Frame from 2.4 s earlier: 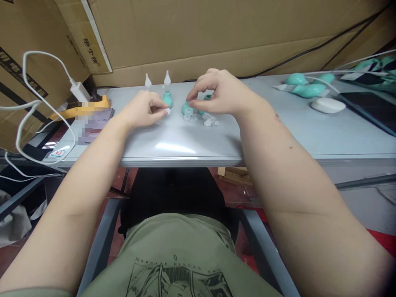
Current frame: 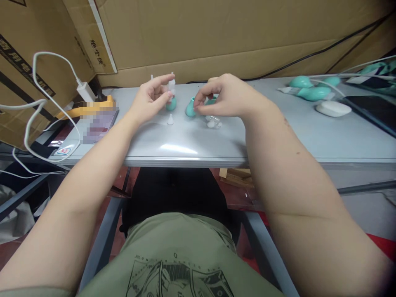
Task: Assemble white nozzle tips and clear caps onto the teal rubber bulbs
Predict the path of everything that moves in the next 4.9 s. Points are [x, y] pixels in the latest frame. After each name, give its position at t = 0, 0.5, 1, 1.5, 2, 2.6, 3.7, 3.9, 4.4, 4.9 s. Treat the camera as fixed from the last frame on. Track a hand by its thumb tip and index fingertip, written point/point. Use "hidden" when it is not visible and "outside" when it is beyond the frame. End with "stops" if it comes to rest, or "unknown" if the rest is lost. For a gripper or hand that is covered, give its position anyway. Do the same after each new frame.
clear plastic cap: [171, 89] [170, 90] [175, 95] [177, 96] [177, 96] [180, 92] [178, 99] [178, 97] [178, 95] [180, 93]
left hand: [175, 89]/[174, 81] [178, 87]/[176, 82] [178, 100]/[179, 89] [180, 104]/[178, 89] [180, 104]/[178, 88] [182, 100]/[176, 97] [180, 99]/[177, 90] [180, 99]/[178, 89] [182, 95]/[174, 86] [174, 94]/[173, 80]
right hand: [197, 115]/[197, 114] [187, 117]/[188, 113] [175, 101]/[185, 98] [175, 99]/[183, 98] [172, 101]/[184, 98] [169, 104]/[182, 89] [171, 107]/[179, 105] [172, 106]/[181, 105] [171, 105]/[177, 102] [175, 99]/[179, 96]

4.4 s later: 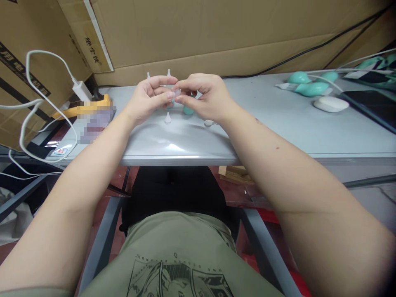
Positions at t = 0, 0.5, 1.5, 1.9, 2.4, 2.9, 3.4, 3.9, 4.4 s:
clear plastic cap: [176, 92] [178, 90] [180, 79] [176, 78] [180, 104] [179, 86] [178, 92] stops
teal rubber bulb: [188, 110] [188, 110] [185, 96] [176, 96] [157, 89] [162, 94] [163, 97] stops
left hand: [179, 92]/[172, 83] [172, 91]/[170, 77] [173, 103]/[170, 87] [181, 93]/[175, 94] [162, 90]/[159, 86] [170, 100]/[172, 91] [172, 100]/[172, 93] [176, 98]/[169, 98] [173, 98]/[171, 94]
right hand: [168, 103]/[175, 99] [173, 97]/[177, 94] [174, 87]/[179, 83] [166, 85]/[176, 81] [176, 109]/[183, 102] [171, 95]/[181, 87] [168, 103]/[182, 91] [168, 105]/[181, 92] [166, 106]/[182, 93]

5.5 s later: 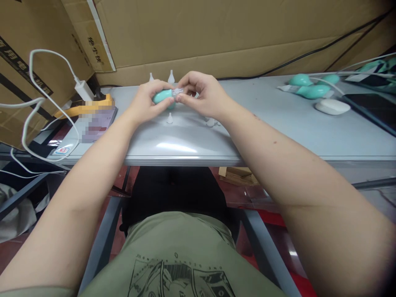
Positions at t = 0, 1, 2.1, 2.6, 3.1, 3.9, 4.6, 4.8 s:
white nozzle tip: [170, 119] [187, 105] [184, 94] [183, 95] [182, 96] [181, 98] [181, 100] [180, 102]
clear plastic cap: [178, 92] [172, 95] [175, 97] [175, 97] [174, 98] [174, 100] [174, 101] [173, 103]
teal rubber bulb: [163, 97] [161, 100] [163, 102] [163, 102] [162, 102] [163, 103] [164, 104] [167, 105]
left hand: [173, 97]/[169, 91] [174, 100]/[169, 97] [177, 103]/[173, 101] [176, 104]/[173, 102] [175, 104]/[173, 101] [177, 104]/[174, 103] stops
right hand: [165, 102]/[177, 93] [181, 117]/[184, 107] [176, 103]/[183, 93] [177, 106]/[180, 97] [175, 103]/[181, 96] [178, 102]/[179, 101] [178, 104]/[179, 106] [173, 107]/[183, 110]

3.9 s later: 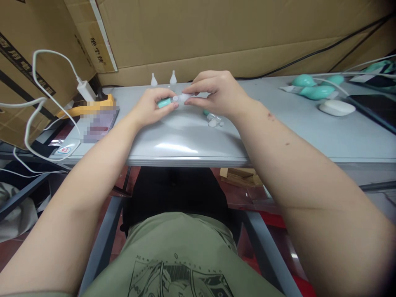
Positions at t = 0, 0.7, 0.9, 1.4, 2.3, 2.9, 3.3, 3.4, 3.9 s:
white nozzle tip: [184, 98] [184, 100] [182, 102] [182, 105] [193, 73] stops
clear plastic cap: [176, 100] [176, 101] [176, 103] [181, 97] [191, 85] stops
teal rubber bulb: [165, 103] [166, 105] [169, 105] [175, 102] [187, 97] [187, 101] stops
left hand: [179, 105]/[176, 103] [180, 106]/[179, 102] [178, 107]/[177, 103] [178, 109]/[177, 104] [178, 104]/[173, 102] [177, 110]/[172, 113] [178, 111]/[170, 113] [177, 112]/[170, 113] [172, 113]/[170, 113]
right hand: [181, 103]/[181, 102] [180, 104]/[181, 106] [176, 108]/[185, 110] [173, 111]/[190, 112] [191, 80]/[205, 81] [216, 95]/[219, 93] [210, 102]/[225, 106] [224, 103]/[225, 107] [222, 123]/[224, 118]

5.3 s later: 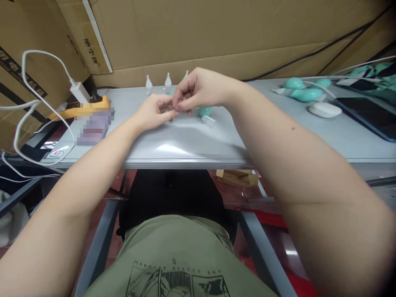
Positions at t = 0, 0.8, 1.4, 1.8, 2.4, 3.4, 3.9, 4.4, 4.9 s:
left hand: [180, 115]/[179, 113] [172, 95]/[165, 95] [176, 98]/[164, 94] [175, 110]/[171, 104] [172, 105]/[170, 100] [178, 103]/[171, 100] [174, 105]/[168, 102] [176, 104]/[170, 102] [177, 106]/[170, 102]
right hand: [175, 116]/[178, 110] [171, 113]/[177, 102] [164, 110]/[178, 96] [166, 109]/[174, 102] [174, 103]/[175, 99] [172, 103]/[177, 98] [170, 105]/[176, 98] stops

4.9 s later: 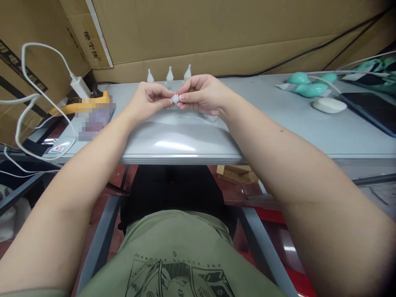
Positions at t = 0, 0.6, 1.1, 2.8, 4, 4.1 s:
white nozzle tip: [175, 99] [174, 99] [165, 112] stops
clear plastic cap: [210, 118] [210, 118] [210, 118] [219, 81] [170, 81] [169, 85]
left hand: [179, 102]/[171, 98] [179, 103]/[171, 98] [163, 115]/[164, 112] [167, 111]/[169, 107] [174, 67]/[172, 76] [174, 67]/[172, 77]
right hand: [171, 101]/[180, 94] [168, 101]/[179, 94] [200, 96]/[213, 94] [203, 97]/[213, 81] [222, 115]/[216, 120] [223, 115]/[219, 120]

